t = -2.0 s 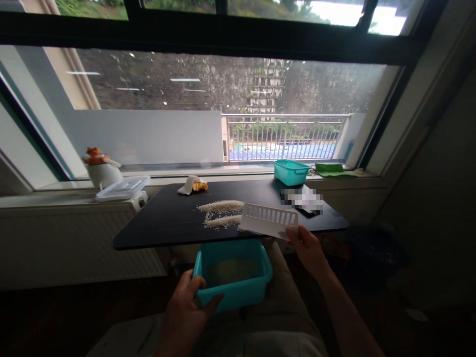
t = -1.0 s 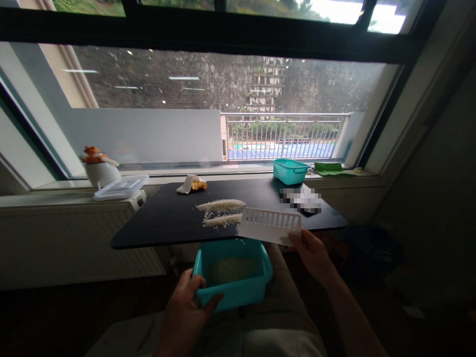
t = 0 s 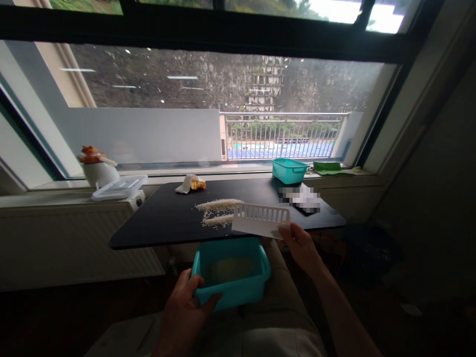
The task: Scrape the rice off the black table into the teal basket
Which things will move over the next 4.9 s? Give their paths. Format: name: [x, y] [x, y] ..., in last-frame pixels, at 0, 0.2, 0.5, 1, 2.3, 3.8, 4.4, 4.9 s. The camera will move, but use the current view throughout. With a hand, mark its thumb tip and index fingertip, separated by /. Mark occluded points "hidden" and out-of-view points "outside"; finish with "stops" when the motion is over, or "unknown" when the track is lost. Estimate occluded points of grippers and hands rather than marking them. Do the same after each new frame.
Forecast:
white slotted plastic scraper: [260, 220] [255, 224] [274, 215] [271, 216] [268, 215] [264, 213] [254, 213] [249, 213]
right hand: [279, 228]/[275, 226] [275, 231]/[271, 229] [290, 224]/[288, 224] [288, 225]/[285, 224] [285, 223]/[281, 222] [282, 221]/[278, 220] [269, 218]/[268, 217] unknown

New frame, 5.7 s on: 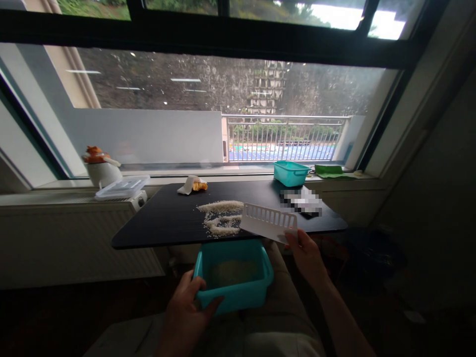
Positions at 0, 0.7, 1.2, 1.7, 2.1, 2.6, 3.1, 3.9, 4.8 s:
white slotted plastic scraper: [269, 222] [268, 226] [264, 226] [258, 223] [257, 225] [254, 221] [252, 222] [244, 220] [249, 225]
pile of white rice: [222, 218] [222, 218] [221, 219] [219, 219] [218, 219] [216, 218] stops
right hand: [286, 233]/[284, 233] [287, 235]/[282, 233] [282, 233]/[278, 230] [276, 230]/[273, 228] [275, 230]/[272, 228] [272, 227]/[268, 225] [269, 228]/[266, 225] [262, 225]/[258, 223] [269, 231]/[265, 229]

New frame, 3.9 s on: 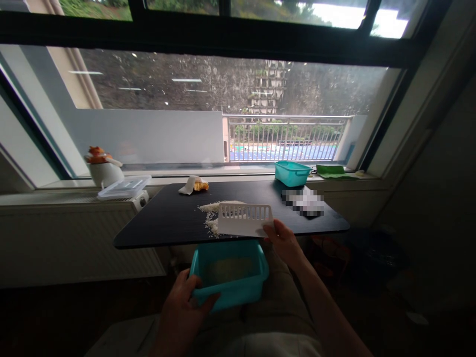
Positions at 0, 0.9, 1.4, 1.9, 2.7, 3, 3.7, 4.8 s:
white slotted plastic scraper: [245, 220] [250, 225] [234, 222] [269, 221] [266, 222] [266, 223] [257, 220] [251, 222]
pile of white rice: [213, 218] [214, 219] [207, 213] [223, 217] [223, 217] [222, 217] [218, 217] [215, 217]
right hand: [263, 225]/[260, 223] [270, 231]/[267, 228] [252, 226]/[250, 226] [286, 229]/[283, 228] [285, 230]/[280, 229] [286, 232]/[281, 229] [275, 227]/[272, 226] [269, 229]/[265, 225]

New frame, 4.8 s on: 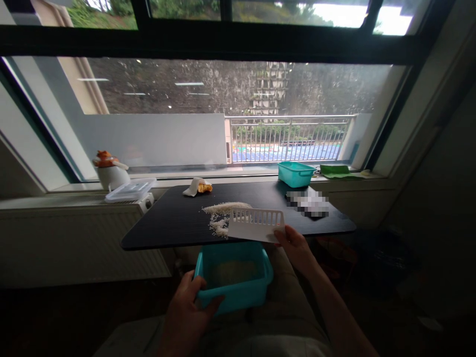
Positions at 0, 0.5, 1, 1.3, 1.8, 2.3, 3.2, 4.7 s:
white slotted plastic scraper: [256, 224] [251, 222] [252, 226] [253, 227] [248, 221] [246, 221] [234, 220] [256, 224]
pile of white rice: [220, 219] [218, 219] [219, 219] [219, 221] [215, 219] [214, 219] [209, 220] [221, 219]
right hand: [275, 231]/[271, 227] [269, 227]/[265, 225] [271, 230]/[266, 227] [272, 231]/[267, 227] [265, 228]/[261, 226] [264, 227]/[260, 226] [252, 223]/[249, 224] [272, 231]/[270, 227]

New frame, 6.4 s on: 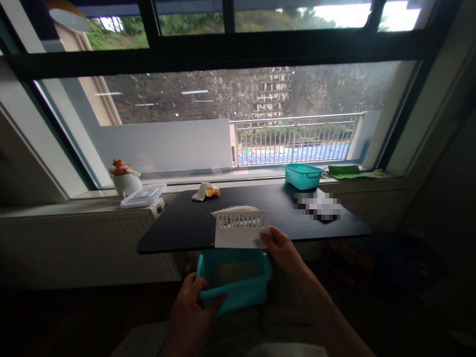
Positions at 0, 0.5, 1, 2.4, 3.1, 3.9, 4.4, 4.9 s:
teal plastic basket: [234, 278] [240, 279] [249, 284] [248, 283] [245, 281] stops
white slotted plastic scraper: [242, 229] [260, 222] [272, 224] [272, 229] [268, 225] [263, 225] [258, 225] [260, 228]
left hand: [220, 292]/[209, 296] [225, 296]/[215, 298] [233, 302]/[222, 302] [232, 300]/[222, 301] [230, 298]/[221, 300] stops
right hand: [260, 232]/[258, 233] [276, 229]/[273, 228] [288, 230]/[287, 229] [291, 234]/[287, 233] [285, 231]/[283, 229] [282, 230]/[278, 229] [276, 230]/[273, 229] [280, 232]/[276, 230]

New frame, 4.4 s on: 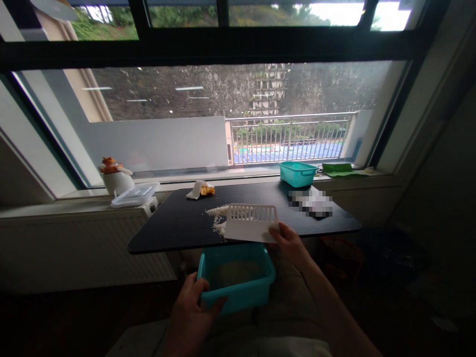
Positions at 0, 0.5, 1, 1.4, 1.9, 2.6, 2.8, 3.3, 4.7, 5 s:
white slotted plastic scraper: [251, 222] [253, 225] [275, 218] [277, 216] [276, 223] [267, 223] [267, 220] [264, 221] [257, 224] [255, 220]
right hand: [268, 227]/[266, 226] [272, 229]/[269, 227] [290, 225]/[288, 224] [291, 223]/[290, 223] [292, 228]/[290, 226] [285, 228]/[282, 227] [283, 226]/[281, 225] [280, 227]/[278, 225] [274, 229]/[271, 226] [272, 227]/[269, 223]

